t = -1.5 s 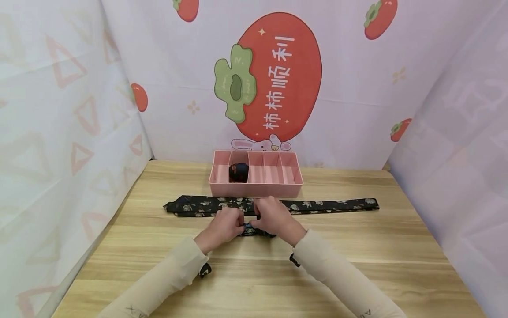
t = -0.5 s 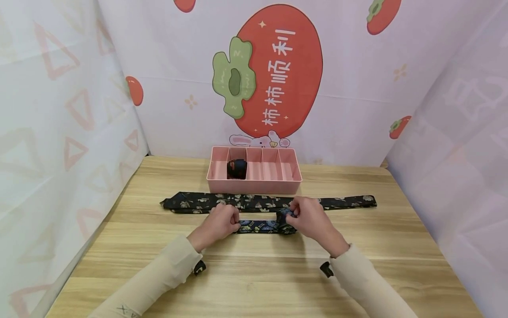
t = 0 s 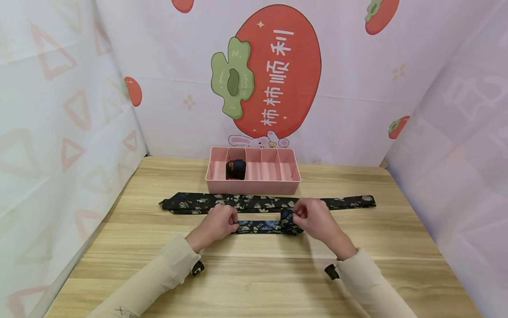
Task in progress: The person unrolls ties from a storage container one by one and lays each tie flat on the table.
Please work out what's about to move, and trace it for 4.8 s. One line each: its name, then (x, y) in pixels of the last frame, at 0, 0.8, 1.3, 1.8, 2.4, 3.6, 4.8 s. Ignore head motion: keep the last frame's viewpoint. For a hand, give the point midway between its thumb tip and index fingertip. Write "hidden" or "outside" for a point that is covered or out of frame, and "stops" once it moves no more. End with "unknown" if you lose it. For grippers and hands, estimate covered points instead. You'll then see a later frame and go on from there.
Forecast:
blue floral tie: (268, 226) (263, 226) (264, 225) (260, 226) (257, 227) (253, 226) (263, 226)
left hand: (237, 228) (231, 227) (222, 225) (216, 226) (211, 227) (199, 227) (191, 226)
right hand: (294, 217) (290, 219) (309, 217) (295, 215) (300, 220) (301, 220) (331, 218)

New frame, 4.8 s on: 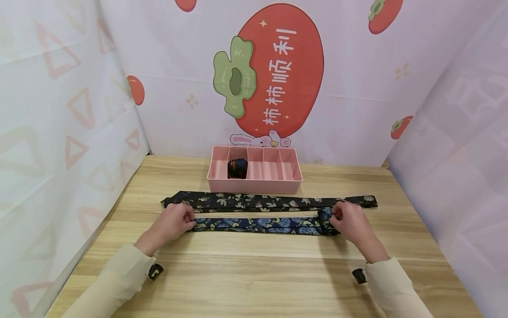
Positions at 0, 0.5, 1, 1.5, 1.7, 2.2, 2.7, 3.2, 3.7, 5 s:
left hand: (193, 224) (191, 224) (186, 225) (179, 225) (176, 226) (175, 226) (171, 225) (170, 225) (167, 224) (163, 222)
right hand: (333, 218) (321, 221) (329, 220) (344, 217) (344, 216) (334, 217) (350, 216) (344, 217) (353, 216) (370, 214)

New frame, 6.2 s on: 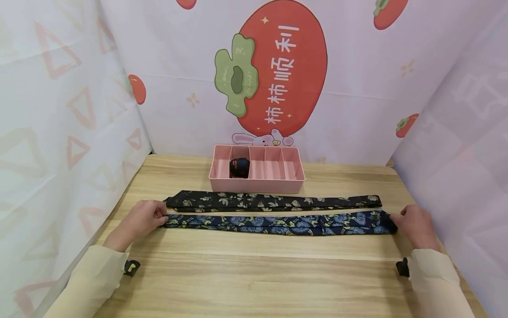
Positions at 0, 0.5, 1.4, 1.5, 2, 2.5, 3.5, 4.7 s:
dark tie with red flowers: (240, 168) (240, 168) (240, 168) (240, 168) (240, 168) (236, 169) (234, 166) (250, 151)
left hand: (165, 220) (176, 187) (219, 159) stops
right hand: (401, 217) (360, 181) (261, 156) (253, 158) (238, 169) (238, 173) (234, 171) (252, 154)

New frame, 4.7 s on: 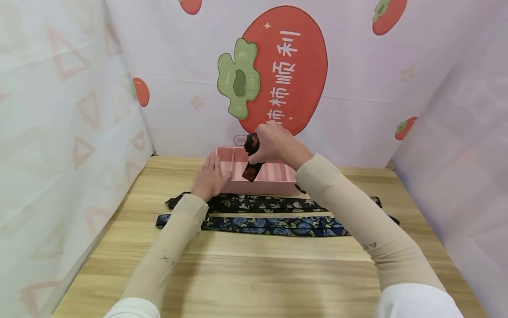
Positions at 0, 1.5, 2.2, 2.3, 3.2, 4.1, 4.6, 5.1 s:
dark tie with red flowers: (252, 152) (272, 245) (272, 246) (273, 246) (279, 251) (264, 249) (273, 251) (270, 251)
left hand: (223, 163) (223, 162) (249, 227) (253, 240) (256, 254) (241, 250) stops
right hand: (255, 155) (274, 253) (276, 252) (277, 251) (281, 233) (268, 244) (299, 244) (291, 242)

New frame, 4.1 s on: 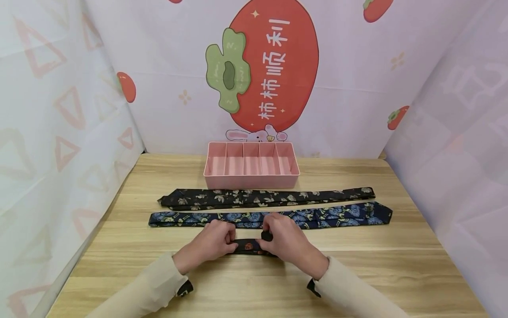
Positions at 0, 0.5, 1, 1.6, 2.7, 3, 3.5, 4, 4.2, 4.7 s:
left hand: (235, 246) (235, 246) (234, 246) (224, 245) (213, 245) (210, 244) (207, 246) (198, 247) (196, 248) (190, 248)
right hand: (262, 240) (293, 238) (285, 237) (284, 240) (292, 234) (292, 238) (303, 240) (323, 240) (316, 237) (299, 241)

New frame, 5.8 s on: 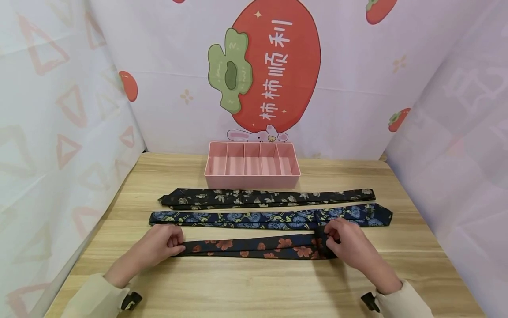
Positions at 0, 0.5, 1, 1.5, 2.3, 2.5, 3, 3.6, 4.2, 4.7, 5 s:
left hand: (182, 249) (180, 249) (179, 249) (178, 249) (174, 249) (173, 249) (168, 248) (160, 247) (160, 246) (158, 246) (153, 245)
right hand: (327, 239) (313, 239) (323, 243) (334, 244) (354, 238) (349, 235) (342, 240) (357, 240) (344, 239) (355, 241) (369, 239)

